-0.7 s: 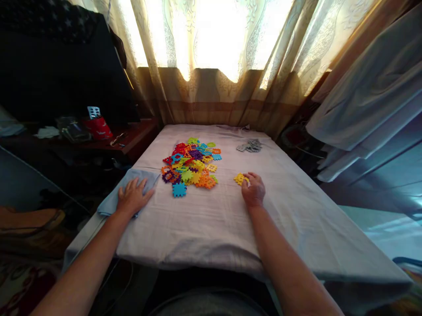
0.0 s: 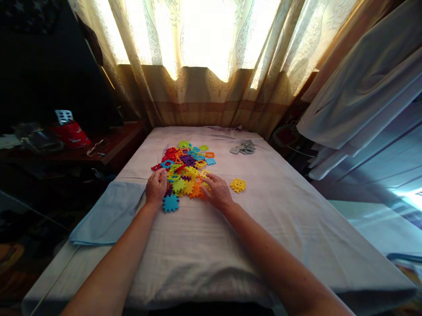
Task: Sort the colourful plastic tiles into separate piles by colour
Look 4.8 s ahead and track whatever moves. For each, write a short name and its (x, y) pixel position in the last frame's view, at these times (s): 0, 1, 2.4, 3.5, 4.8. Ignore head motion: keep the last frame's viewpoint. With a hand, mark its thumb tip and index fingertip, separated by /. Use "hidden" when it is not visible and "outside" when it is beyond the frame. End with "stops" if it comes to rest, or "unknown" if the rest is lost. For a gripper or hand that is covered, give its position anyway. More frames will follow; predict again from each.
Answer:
yellow cut-out tile: (203, 176) (212, 168) (228, 162) hidden hidden
solid yellow tile: (188, 187) (188, 187) (188, 187) (229, 166) (229, 166)
left hand: (165, 172)/(166, 170) (156, 168)/(160, 169) (159, 168)/(162, 170) (160, 169)/(163, 170) (165, 170)/(168, 172)
right hand: (203, 187)/(201, 181) (213, 173)/(212, 166) (209, 167)/(207, 170) (233, 165)/(233, 168) (193, 177)/(193, 176)

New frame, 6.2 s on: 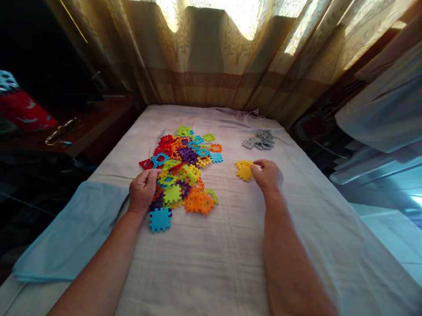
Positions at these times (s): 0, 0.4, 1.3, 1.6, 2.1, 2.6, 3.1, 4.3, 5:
yellow cut-out tile: hidden hidden (180, 200) (185, 190) (241, 164) (241, 167) (240, 167) hidden hidden
yellow cut-out tile: hidden hidden hidden hidden (193, 173) (193, 173) (195, 175) (247, 167) (245, 167)
left hand: (155, 172)/(160, 172) (155, 171)/(161, 172) (153, 171)/(159, 172) (154, 171)/(159, 172) (153, 171)/(159, 171) (153, 171)/(159, 171) (156, 172)/(161, 173) (157, 173)/(162, 175) (167, 178)/(172, 183)
right hand: (253, 166)/(253, 164) (197, 189)/(193, 193) (180, 206)/(183, 194) (189, 196)/(189, 184) (240, 168)/(246, 161) (242, 170)/(248, 160) (194, 181)/(195, 173) (249, 170)/(256, 161) (181, 185)/(181, 182)

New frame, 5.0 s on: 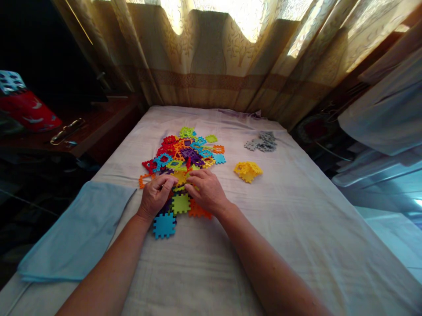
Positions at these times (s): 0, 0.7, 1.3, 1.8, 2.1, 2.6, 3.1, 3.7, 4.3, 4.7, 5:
solid yellow tile: (181, 177) (186, 178) (243, 163) (254, 176) stops
yellow cut-out tile: hidden hidden (208, 163) (208, 163) (208, 163) (208, 163) (211, 166) (214, 172) (244, 166) hidden hidden
left hand: (172, 179)/(176, 184) (166, 174)/(175, 181) (149, 169)/(152, 169) (158, 173)/(157, 167) (163, 174)/(162, 169) stops
right hand: (185, 186)/(184, 183) (189, 182)/(187, 181) (248, 160)/(247, 159) (259, 174)/(256, 172) (253, 165)/(250, 165) (214, 172)/(210, 161) (214, 173)/(211, 172) (212, 178)/(210, 166) (240, 169)/(245, 160) (237, 168)/(236, 164) (261, 169)/(260, 165)

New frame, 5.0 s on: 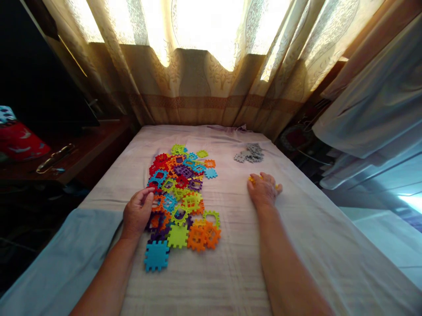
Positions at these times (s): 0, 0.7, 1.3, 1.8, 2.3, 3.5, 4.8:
yellow cut-out tile: hidden (194, 179) (204, 175) (250, 180) (249, 177) (250, 181) hidden
right hand: (251, 180)/(250, 177) (199, 187)/(192, 182) (210, 176)/(207, 176) (254, 177)/(251, 178) (250, 171)/(248, 171) (200, 180)/(196, 173) (201, 183)/(196, 173)

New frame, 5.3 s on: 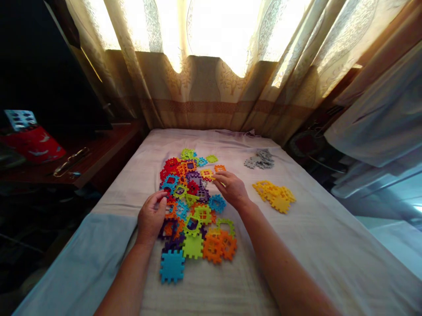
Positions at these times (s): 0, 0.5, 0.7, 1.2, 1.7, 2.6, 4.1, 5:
yellow cut-out tile: (208, 176) (266, 178) (264, 186) (266, 185) (266, 185) hidden hidden hidden
yellow cut-out tile: hidden (208, 174) (208, 174) (208, 174) (205, 174) (228, 169) hidden hidden
right hand: (214, 181)/(210, 179) (269, 180)/(262, 176) (268, 185)/(262, 181) (231, 182)/(225, 179) (207, 177)/(206, 176) (229, 174)/(228, 172) (172, 165)/(172, 156) (207, 187)/(205, 186)

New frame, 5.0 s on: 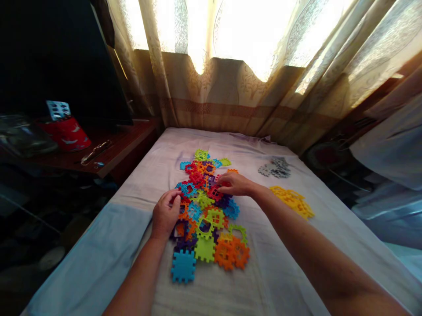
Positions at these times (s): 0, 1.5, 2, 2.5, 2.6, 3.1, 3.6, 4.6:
yellow cut-out tile: hidden hidden hidden (231, 183) (231, 183) (226, 184) (221, 188) hidden
right hand: (220, 189)/(218, 188) (298, 189)/(295, 191) (295, 189)/(292, 187) (236, 200)/(233, 193) (234, 200)/(229, 194) (230, 187)/(228, 190) (225, 191)/(225, 192) unknown

